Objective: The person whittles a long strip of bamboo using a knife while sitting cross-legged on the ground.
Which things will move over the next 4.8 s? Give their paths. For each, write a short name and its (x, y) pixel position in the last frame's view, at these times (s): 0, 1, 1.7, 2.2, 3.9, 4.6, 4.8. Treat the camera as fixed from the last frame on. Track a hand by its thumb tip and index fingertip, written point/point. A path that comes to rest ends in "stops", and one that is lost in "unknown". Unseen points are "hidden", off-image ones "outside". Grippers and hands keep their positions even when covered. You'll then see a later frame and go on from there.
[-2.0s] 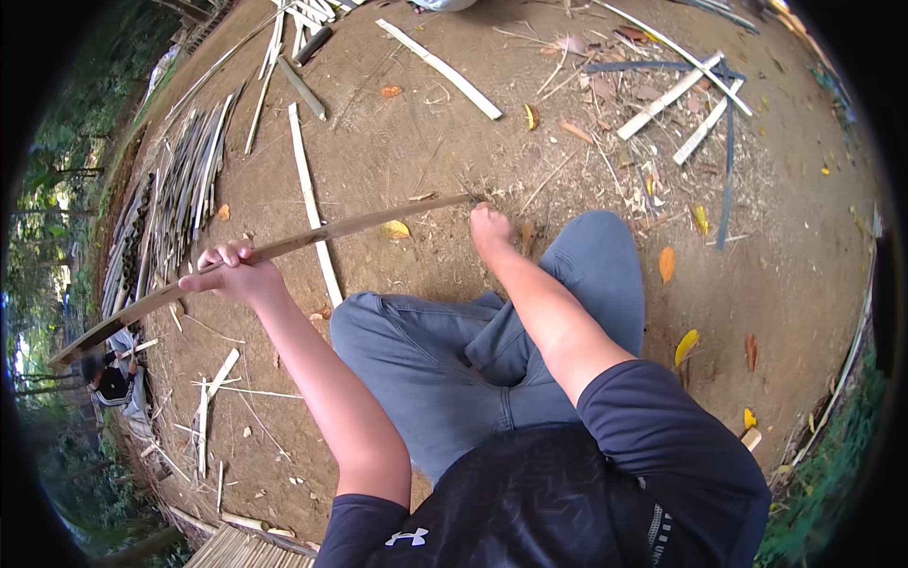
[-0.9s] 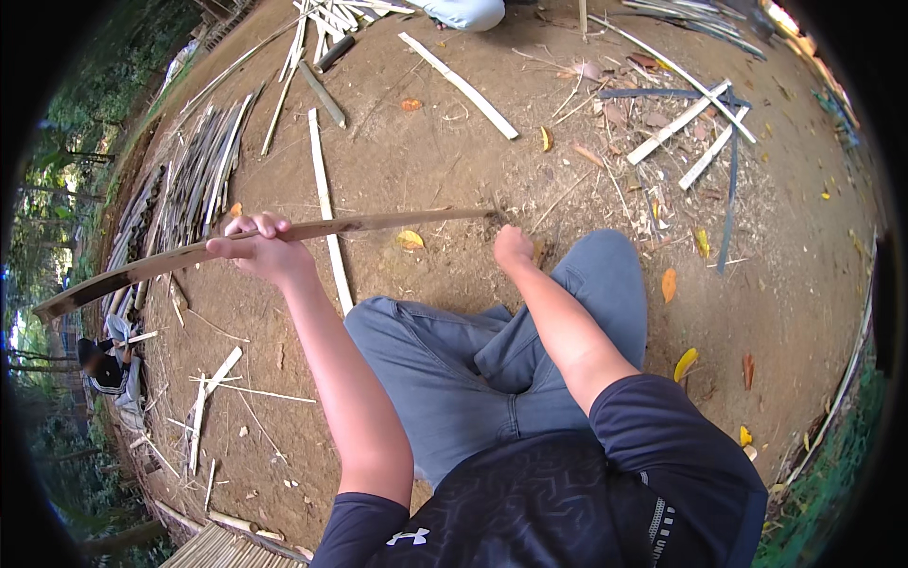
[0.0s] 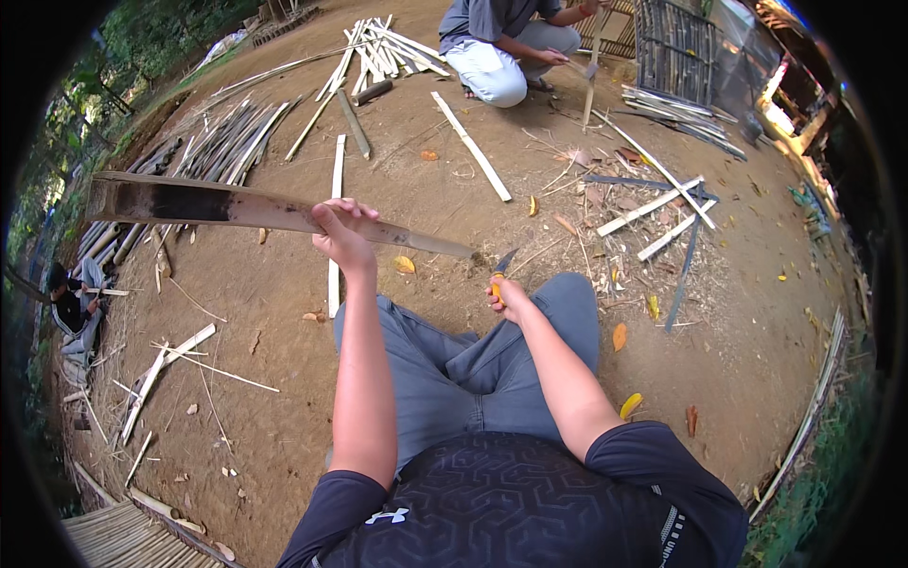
long bamboo strip with a dark patch: (301, 217) (293, 319) (287, 257) (297, 249) (305, 242) (303, 235) (305, 232)
knife with a yellow handle: (499, 274) (460, 270) (430, 256) (431, 248) (444, 247) (470, 257) (459, 252)
left hand: (314, 211)/(346, 211) (299, 312)/(334, 296) (303, 248)/(351, 244) (308, 244)/(357, 242) (321, 247)/(370, 243) (316, 235)/(364, 235) (317, 231)/(364, 231)
right hand: (493, 278)/(492, 281) (471, 293)/(478, 276) (439, 267)/(454, 276) (442, 262)/(458, 273) (457, 258)/(468, 273) (482, 265)/(492, 278) (474, 264)/(484, 275)

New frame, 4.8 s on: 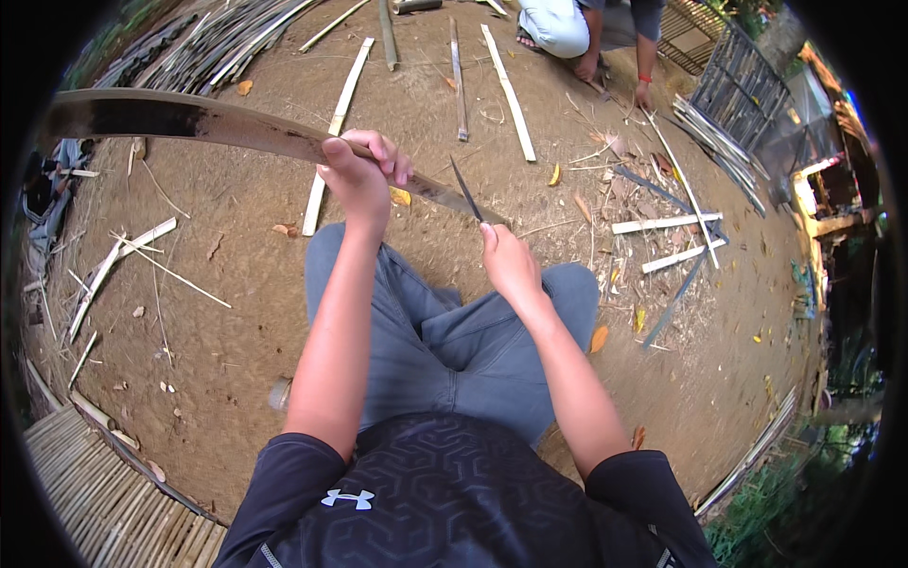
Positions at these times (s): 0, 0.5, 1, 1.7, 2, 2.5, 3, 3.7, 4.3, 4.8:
long bamboo strip with a dark patch: (301, 142) (293, 145) (294, 163) (358, 179) (370, 189) (380, 173) (380, 177) (289, 143) (328, 174) (335, 165)
knife with a yellow handle: (474, 207) (475, 211) (506, 230) (457, 206) (496, 226) (487, 216) (505, 236) (527, 219) (478, 228) (501, 217)
left hand: (317, 146)/(378, 158) (308, 151)/(370, 160) (290, 168)/(356, 174) (252, 167)/(317, 167) (256, 184)/(326, 181) (268, 156)/(338, 159) (268, 158)/(336, 163) (292, 139)/(353, 148) (219, 153)/(280, 154) (216, 145)/(292, 146)
right hand: (489, 227)/(494, 240) (487, 230)/(496, 243) (508, 237)/(514, 248) (466, 218)/(473, 230) (498, 232)/(501, 240) (494, 227)/(497, 237) (508, 241)/(510, 248) (531, 218)/(535, 228) (486, 238)/(488, 241) (509, 218)/(506, 231)

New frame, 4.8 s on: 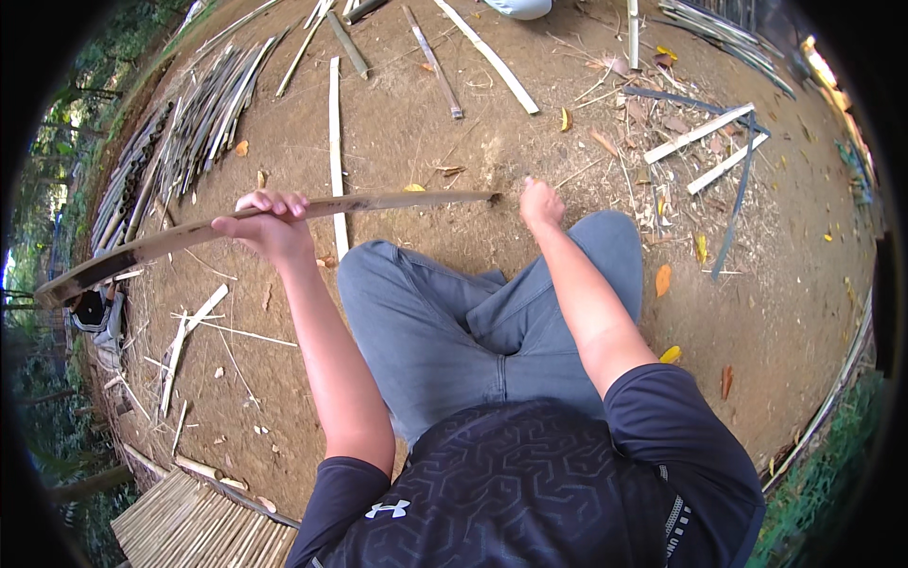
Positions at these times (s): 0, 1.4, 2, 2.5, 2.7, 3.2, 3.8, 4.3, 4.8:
long bamboo strip with a dark patch: (315, 207) (296, 189) (323, 182) (268, 225) (240, 220) (233, 245) (310, 223) (308, 226) (319, 220)
knife with a yellow handle: (525, 182) (507, 195) (565, 154) (616, 165) (592, 161) (472, 192) (439, 199) (427, 196) (469, 189)
left hand: (206, 237)/(269, 208) (190, 216)/(237, 187) (226, 213)/(272, 180) (278, 204)/(296, 191) (252, 197)/(264, 189) (249, 215)/(264, 225) (245, 227)/(259, 239) (247, 231)/(260, 242) (253, 223)/(268, 237)
right hand: (532, 180)/(536, 194) (516, 202)/(525, 206) (565, 160)/(560, 175) (609, 160)/(599, 160) (597, 160)/(580, 167) (488, 210)/(497, 207) (454, 213)/(469, 220) (451, 216)/(455, 219) (475, 201)/(483, 204)

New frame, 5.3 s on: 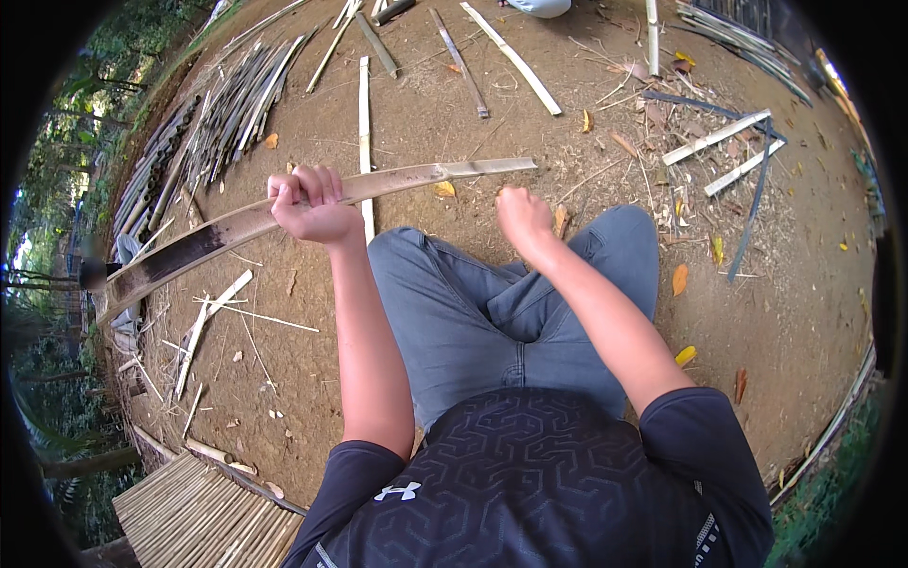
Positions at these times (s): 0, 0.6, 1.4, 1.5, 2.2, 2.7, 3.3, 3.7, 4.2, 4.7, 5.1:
knife with a yellow handle: (492, 186) (505, 178) (505, 169) (506, 167) (522, 167) (546, 176) (504, 195) (510, 188) (517, 191) (519, 188) (526, 189)
left hand: (287, 189)/(299, 204) (284, 182)/(293, 197) (276, 184)/(284, 198) (275, 182)/(281, 197) (272, 178)/(280, 194) (275, 181)/(287, 194) (282, 181)/(292, 195) (287, 177)/(296, 192) (283, 180)/(290, 194) (281, 184)/(287, 200) (279, 186)/(287, 201)
right hand: (499, 200)/(510, 209) (520, 196)/(517, 199) (523, 188)/(520, 191) (524, 187)/(520, 189) (535, 179)/(533, 183) (553, 185)/(554, 187) (507, 206)/(517, 211) (516, 208)/(520, 214) (530, 202)/(529, 203) (527, 203)/(526, 204) (535, 201)/(531, 204)

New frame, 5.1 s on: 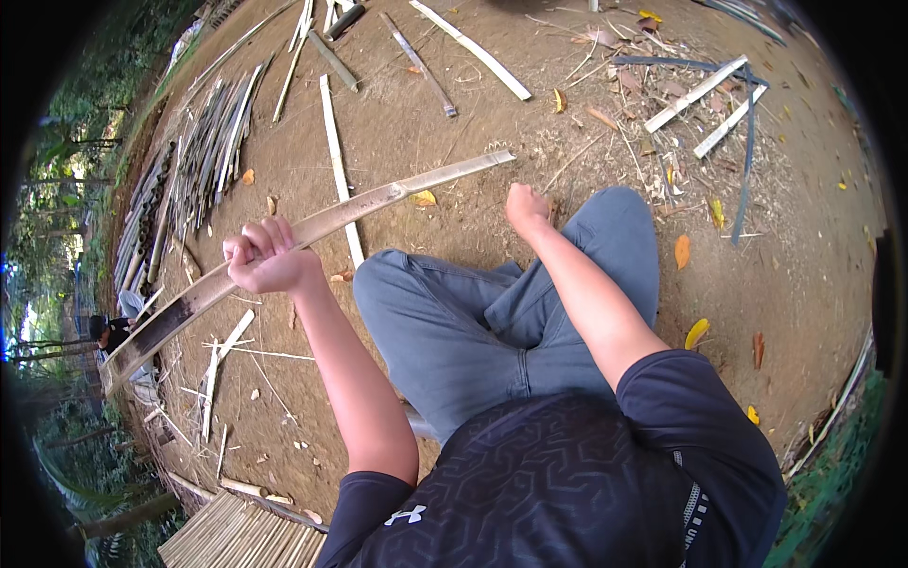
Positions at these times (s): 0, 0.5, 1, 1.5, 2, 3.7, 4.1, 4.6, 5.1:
long bamboo strip with a dark patch: (306, 230) (303, 228) (302, 233) (306, 227) (306, 231) (274, 243) (285, 233) (287, 237) (296, 232)
knife with a yellow handle: (506, 183) (502, 176) (507, 165) (510, 177) (514, 164) (517, 164) (533, 161) (510, 161) (499, 179)
left hand: (242, 247)/(253, 260) (238, 245)/(247, 259) (232, 253)/(243, 263) (230, 247)/(243, 257) (235, 252)/(246, 262) (204, 263)/(215, 276) (208, 253)/(220, 264) (219, 244)/(232, 257) (219, 248)/(231, 263)
right hand: (517, 194)/(514, 198) (510, 191)/(509, 194) (515, 178)/(513, 181) (516, 190)/(515, 193) (520, 175)/(522, 177) (515, 176)/(522, 183) (529, 165)/(528, 179) (514, 174)/(522, 187) (467, 180)/(474, 191)

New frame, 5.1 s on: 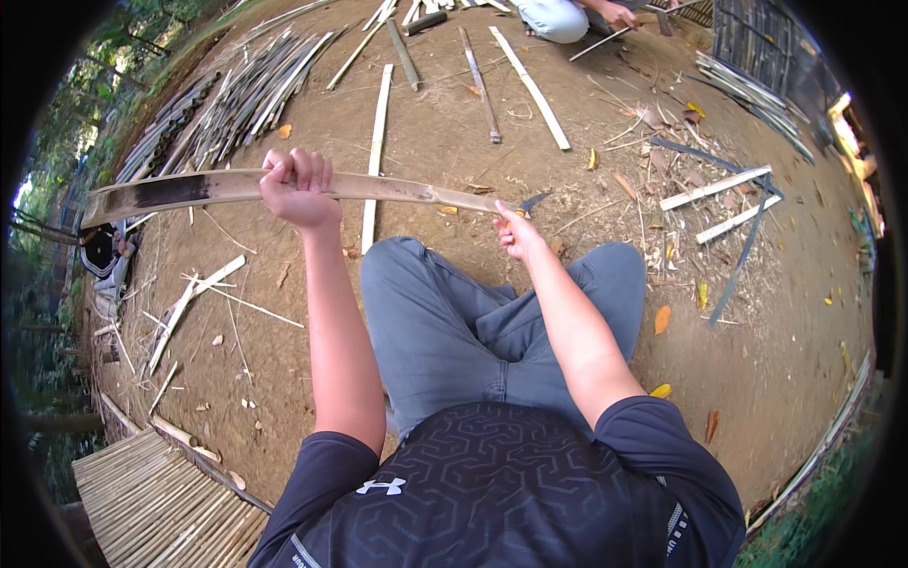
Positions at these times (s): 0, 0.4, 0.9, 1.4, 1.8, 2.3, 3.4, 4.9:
long bamboo strip with a dark patch: (340, 186) (336, 188) (335, 188) (332, 187) (341, 183) (358, 171) (307, 100) (341, 221)
knife with a yellow handle: (525, 209) (513, 217) (538, 195) (567, 198) (567, 200) (495, 168) (497, 156) (501, 227)
left hand: (282, 163)/(286, 181) (276, 169)/(282, 186) (273, 172)/(280, 187) (268, 170)/(277, 186) (280, 162)/(286, 178) (294, 142)/(303, 161) (337, 92)/(343, 109) (373, 195)/(384, 211)
right hand: (497, 201)/(499, 212) (493, 206)/(491, 215) (538, 208)/(543, 210) (562, 210)/(563, 213) (567, 206)/(562, 213) (483, 197)/(489, 189) (489, 193)/(498, 176) (504, 243)/(510, 256)

